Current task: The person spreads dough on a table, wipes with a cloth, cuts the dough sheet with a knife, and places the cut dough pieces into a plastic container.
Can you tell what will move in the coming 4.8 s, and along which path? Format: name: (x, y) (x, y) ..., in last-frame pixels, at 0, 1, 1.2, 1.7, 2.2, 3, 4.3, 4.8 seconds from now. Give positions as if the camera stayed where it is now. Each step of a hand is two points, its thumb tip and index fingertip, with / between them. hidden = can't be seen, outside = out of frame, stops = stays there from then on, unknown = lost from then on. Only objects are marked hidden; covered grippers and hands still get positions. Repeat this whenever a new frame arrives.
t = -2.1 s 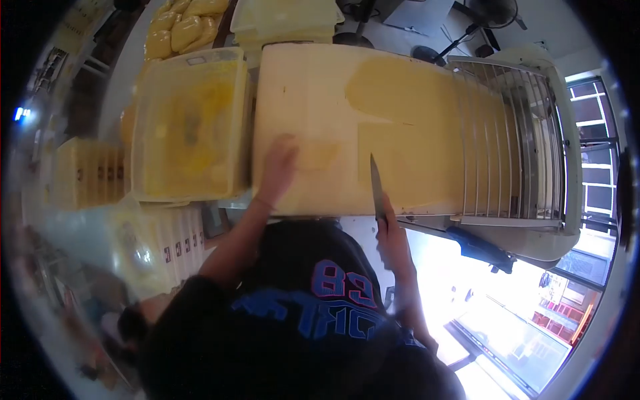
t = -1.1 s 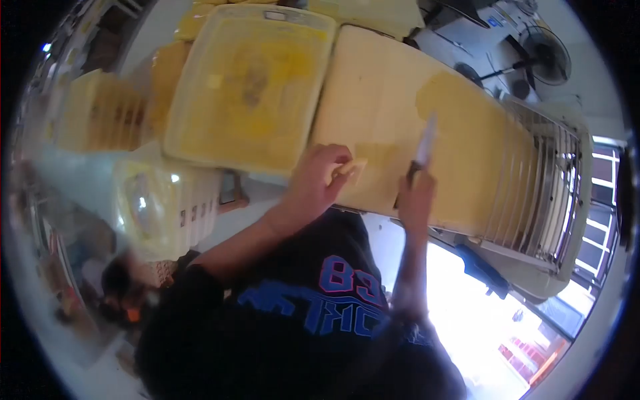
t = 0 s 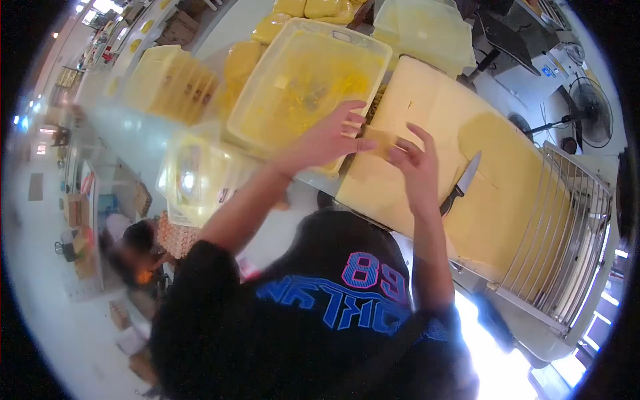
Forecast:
black-handled kitchen knife: (461, 183) (461, 183) (458, 179) (466, 178) (491, 134) (489, 203) (416, 175) (415, 178)
yellow dough strip: (379, 142) (313, 104) (259, 118) (262, 123) hidden hidden hidden hidden
yellow dough strip: hidden hidden hidden hidden (476, 132) (466, 139) (401, 168) (400, 171)
left hand: (366, 141)/(360, 117) (316, 116)/(318, 96) (261, 120)/(264, 109) (262, 125)/(263, 114) (309, 90)/(308, 80) (489, 128)/(489, 112) (377, 167)/(374, 156) (389, 181)/(388, 167)
right hand: (399, 152)/(406, 136) (387, 133)/(395, 121) (441, 186)/(456, 184) (457, 194)/(469, 192) (488, 147)/(496, 134) (479, 222)/(489, 203) (409, 201)/(420, 177) (413, 190)/(426, 169)

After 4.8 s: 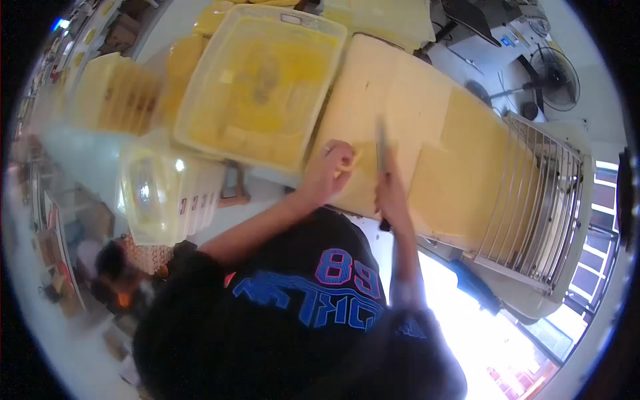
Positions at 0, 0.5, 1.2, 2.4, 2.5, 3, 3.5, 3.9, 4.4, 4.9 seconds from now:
black-handled kitchen knife: (382, 165) (433, 151) (433, 151) (421, 148) (421, 148) (430, 161) (440, 174) (429, 193) (419, 192) (372, 158)
yellow dough strip: (364, 158) (362, 155) (346, 102) (255, 111) (233, 106) (236, 103) stops
yellow dough strip: hidden hidden hidden hidden hidden hidden (429, 178) (425, 181) (371, 158) (362, 155)
left hand: (354, 172)/(351, 157) (295, 111)/(296, 94) (349, 111)/(350, 96) (253, 106)/(255, 96) (235, 108)/(239, 95) (243, 101)/(241, 91) (364, 115)/(368, 106) (441, 156)/(440, 145) (346, 150)/(345, 138) (332, 159)/(327, 144)
right hand: (380, 176)/(391, 152) (362, 156)/(366, 138) (372, 122)/(382, 98) (398, 160)/(417, 148) (401, 162)/(424, 151) (421, 179)/(430, 166) (441, 196)/(450, 180) (430, 223)/(443, 203) (431, 220)/(440, 198) (377, 189)/(383, 161)

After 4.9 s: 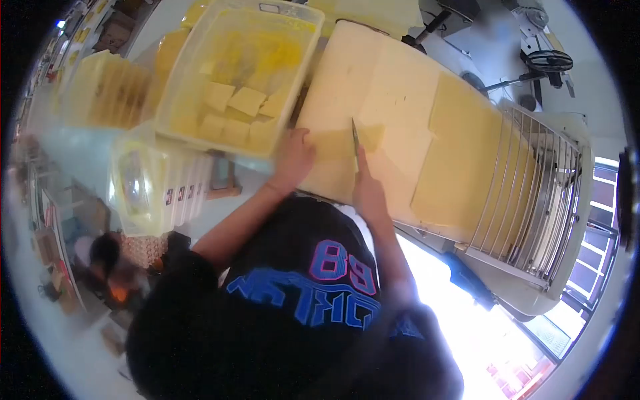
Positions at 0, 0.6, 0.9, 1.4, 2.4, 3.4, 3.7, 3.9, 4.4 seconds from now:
black-handled kitchen knife: (356, 145) (383, 161) (418, 111) (418, 111) (418, 111) (430, 106) (428, 107) (437, 121) (466, 132)
yellow dough strip: (342, 141) (344, 144) (336, 145) (338, 130) (332, 62) (294, 37) (294, 46) (296, 53) hidden
left hand: (311, 145)/(306, 130) (319, 153)/(316, 139) (194, 84)/(190, 74) (238, 91)/(230, 55) (336, 78)/(340, 55) (302, 48)/(302, 43) (302, 58)/(307, 49) (304, 61)/(307, 51) (393, 136)/(395, 117)
right hand: (358, 175)/(363, 146) (366, 166)/(378, 141) (353, 142)/(363, 118) (333, 132)/(335, 125) (348, 71)/(354, 63) (419, 126)/(433, 112) (424, 128)/(434, 116) (435, 138)/(445, 126) (474, 141)/(482, 128)

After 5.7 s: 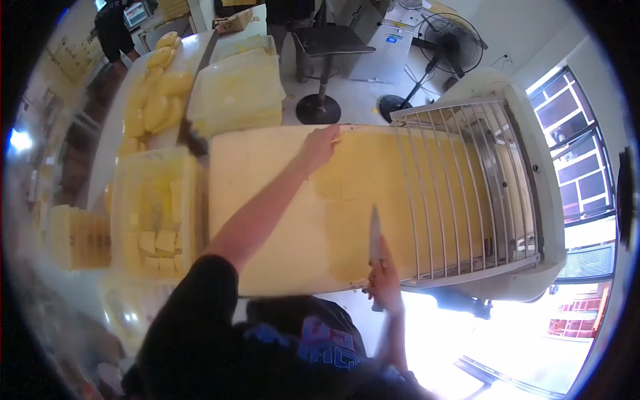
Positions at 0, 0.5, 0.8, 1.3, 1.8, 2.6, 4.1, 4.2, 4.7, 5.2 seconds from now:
black-handled kitchen knife: (375, 245) (349, 243) (250, 256) (212, 259) (188, 266) (175, 268) (175, 268) (175, 268) (175, 268) (254, 236)
yellow dough strip: (327, 172) (263, 236) (260, 239) (256, 243) (256, 245) (243, 246) (259, 227) (271, 225) (275, 225) (158, 174)
left hand: (339, 142)/(331, 137) (235, 232)/(227, 221) (230, 246)/(225, 236) (220, 246)/(216, 238) (228, 260)/(224, 250) (191, 163)/(183, 157) (162, 205)/(161, 197) (156, 194)/(154, 187) (171, 210)/(164, 188) (161, 175)/(158, 164)
right hand: (375, 261)/(384, 240) (356, 253)/(362, 229) (288, 266)/(286, 239) (259, 270)/(253, 242) (239, 273)/(237, 246) (234, 248)/(235, 238) (253, 226)/(253, 209) (271, 227)/(270, 213) (270, 228)/(274, 224) (275, 240)/(298, 226)

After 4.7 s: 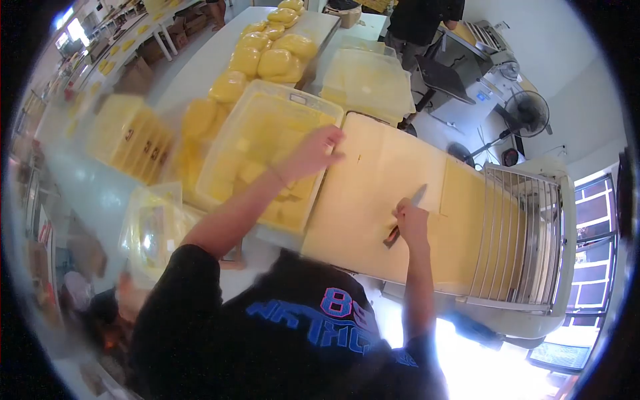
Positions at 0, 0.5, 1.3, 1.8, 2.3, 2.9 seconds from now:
black-handled kitchen knife: (405, 215) (406, 211) (463, 242) (450, 270) (444, 265) (386, 226)
yellow dough strip: (399, 211) (305, 117) hidden hidden hidden hidden
yellow dough strip: hidden hidden (435, 244) (428, 247) (386, 228) (363, 228)
left hand: (343, 156)/(340, 133) (312, 119)/(311, 108) (395, 154)/(392, 144) (438, 226)/(437, 213) (356, 215)/(356, 205) (326, 228)/(325, 217)
right hand: (396, 211)/(400, 210) (391, 224)/(417, 218) (447, 257)/(455, 243) (432, 295)/(442, 276) (428, 282)/(439, 264) (377, 255)/(384, 230)

